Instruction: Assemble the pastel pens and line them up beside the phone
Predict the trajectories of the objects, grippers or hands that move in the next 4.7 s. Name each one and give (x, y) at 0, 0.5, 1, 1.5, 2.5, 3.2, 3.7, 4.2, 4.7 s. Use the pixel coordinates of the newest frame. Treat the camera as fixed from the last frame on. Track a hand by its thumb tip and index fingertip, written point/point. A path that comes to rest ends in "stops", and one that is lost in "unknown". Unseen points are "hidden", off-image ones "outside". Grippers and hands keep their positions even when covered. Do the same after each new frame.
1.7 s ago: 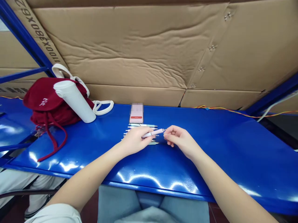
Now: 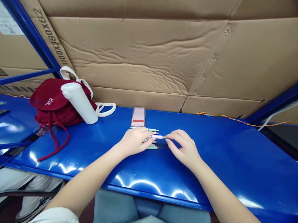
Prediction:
pink and white pen: (152, 137) (150, 135) (151, 138) (151, 139) (152, 140) (152, 140) (147, 134) (157, 149) (194, 127)
left hand: (152, 139)/(155, 135) (152, 137)/(153, 133) (152, 139)/(154, 137) (153, 140)/(155, 137) (154, 141)/(153, 141) (154, 142)/(153, 142) (147, 136)/(146, 135) (160, 151)/(158, 150) (149, 141)/(146, 139)
right hand: (168, 139)/(164, 139) (169, 146)/(166, 147) (166, 140)/(166, 139) (165, 141)/(164, 139) (163, 142)/(163, 138) (163, 141)/(162, 142) (162, 139)/(163, 140) (163, 149)/(159, 149) (200, 132)/(201, 134)

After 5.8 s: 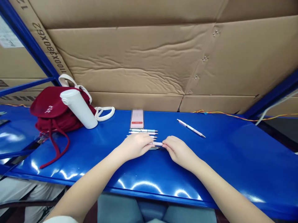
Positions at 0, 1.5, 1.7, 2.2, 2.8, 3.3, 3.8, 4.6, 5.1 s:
pink and white pen: (154, 143) (153, 142) (153, 142) (149, 138) stops
left hand: (154, 145)/(152, 146) (154, 144)/(155, 141) (154, 144)/(155, 142) (151, 139)/(150, 138) (155, 142)/(157, 144) (155, 141)/(157, 141) (154, 138)/(155, 137) (155, 143)/(153, 142) (151, 142)/(152, 142)
right hand: (164, 144)/(162, 148) (164, 141)/(163, 138) (164, 141)/(165, 144) (172, 136)/(170, 133) (160, 143)/(160, 141) (157, 143)/(157, 142) (172, 136)/(172, 136) (167, 140)/(165, 141) (168, 141)/(170, 138)

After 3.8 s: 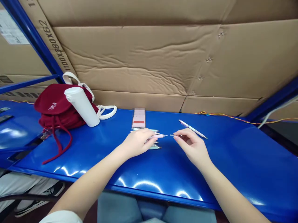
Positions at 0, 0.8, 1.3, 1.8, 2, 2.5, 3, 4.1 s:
pink and white pen: (153, 137) (155, 141) (153, 139) (155, 141) (155, 141) (157, 142) (158, 142) (172, 125)
left hand: (156, 138)/(157, 136) (157, 143)/(156, 142) (153, 142)/(154, 142) (154, 144)/(155, 144) (155, 144)/(156, 144) (157, 144)/(158, 144) (156, 143)/(158, 141) (151, 133)/(149, 127)
right hand: (175, 136)/(175, 136) (169, 140)/(167, 141) (171, 141)/(172, 139) (167, 144)/(168, 142) (168, 143)/(167, 142) (170, 139)/(171, 149) (168, 143)/(168, 143) (188, 128)/(187, 134)

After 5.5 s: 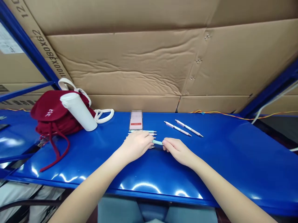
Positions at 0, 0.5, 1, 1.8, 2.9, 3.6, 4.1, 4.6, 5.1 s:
mint green and white pen: (153, 142) (151, 143) (152, 141) (151, 144) (146, 140) (151, 145) (152, 149) (150, 146) (146, 140)
left hand: (153, 143)/(151, 141) (150, 145)/(151, 143) (151, 142)/(152, 140) (151, 146)/(153, 143) (146, 141)/(146, 140) (154, 148)/(156, 145) (149, 150)/(153, 151) (151, 149)/(152, 147) (146, 142)/(147, 141)
right hand: (164, 141)/(166, 151) (161, 145)/(158, 142) (162, 140)/(162, 147) (161, 143)/(162, 148) (167, 144)/(165, 144) (156, 149)/(159, 146) (164, 148)/(163, 148) (166, 147)/(164, 148) (157, 161)/(156, 159)

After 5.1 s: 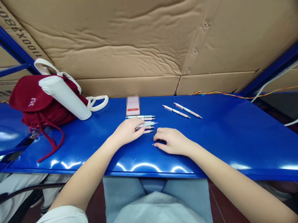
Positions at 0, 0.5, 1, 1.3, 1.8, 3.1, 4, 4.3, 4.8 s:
mint green and white pen: (144, 125) (144, 127) (144, 128) (145, 129) (144, 127) (147, 129) stops
left hand: (144, 127)/(145, 126) (145, 129)/(146, 128) (145, 130)/(147, 128) (146, 131)/(148, 130) (145, 128)/(148, 127) (146, 131)/(150, 129) stops
right hand: (155, 144)/(155, 142) (163, 127)/(162, 129) (162, 127)/(160, 129) (162, 126)/(157, 124) (164, 128)/(161, 128) (158, 128)/(156, 129) (158, 130)/(156, 123) (158, 128)/(159, 131) (159, 128)/(159, 129)

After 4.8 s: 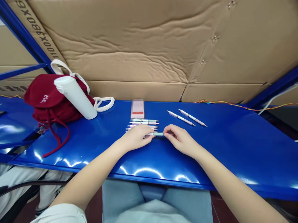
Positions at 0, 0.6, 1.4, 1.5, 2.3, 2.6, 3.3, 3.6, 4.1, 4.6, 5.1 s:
mint green and white pen: (153, 134) (155, 133) (180, 117) stops
left hand: (153, 136)/(157, 134) (154, 135)/(156, 134) (147, 127)/(146, 125) (150, 134)/(146, 132) (153, 136)/(153, 133) (153, 134)/(155, 132) (153, 136)/(153, 134) stops
right hand: (165, 134)/(164, 134) (164, 134)/(164, 137) (190, 121)/(191, 124) (187, 123)/(188, 121) (167, 130)/(165, 135) (166, 134)/(164, 139) (163, 137)/(162, 133) (165, 135)/(165, 138) (163, 136)/(163, 134) (164, 135)/(164, 134) (166, 136)/(166, 136)

